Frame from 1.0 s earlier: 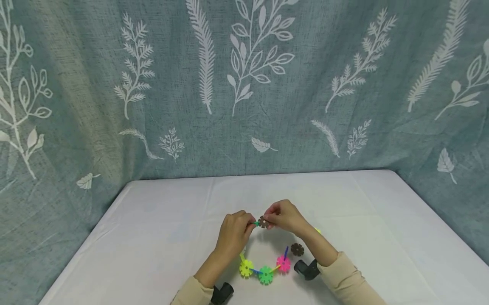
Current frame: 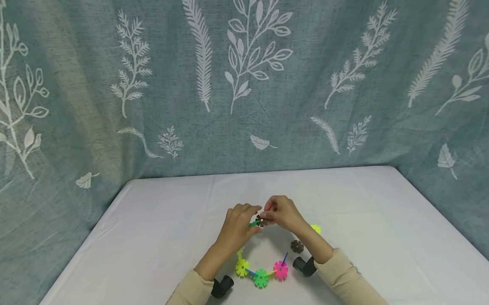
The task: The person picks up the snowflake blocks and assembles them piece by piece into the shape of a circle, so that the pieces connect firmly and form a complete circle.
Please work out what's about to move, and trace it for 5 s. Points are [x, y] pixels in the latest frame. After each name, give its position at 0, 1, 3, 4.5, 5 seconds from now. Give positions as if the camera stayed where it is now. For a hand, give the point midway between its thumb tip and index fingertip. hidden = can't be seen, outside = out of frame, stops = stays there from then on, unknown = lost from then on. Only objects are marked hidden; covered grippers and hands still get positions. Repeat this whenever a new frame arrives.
multicolored snowflake block chain: [253, 268] [255, 271] [262, 270] [271, 272] [268, 266]
brown snowflake block: [261, 220] [256, 223] [259, 224] [257, 224] [251, 225]
yellow snowflake block: [315, 230] hidden [315, 229] [264, 219] [258, 217]

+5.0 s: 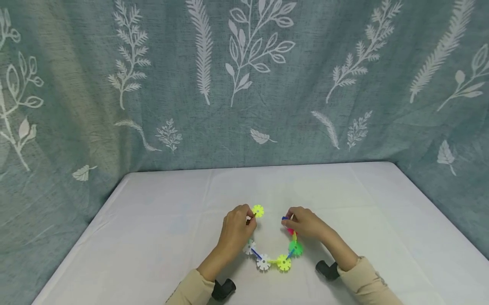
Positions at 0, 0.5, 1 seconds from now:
right hand: [274, 220] [261, 214] [259, 217]

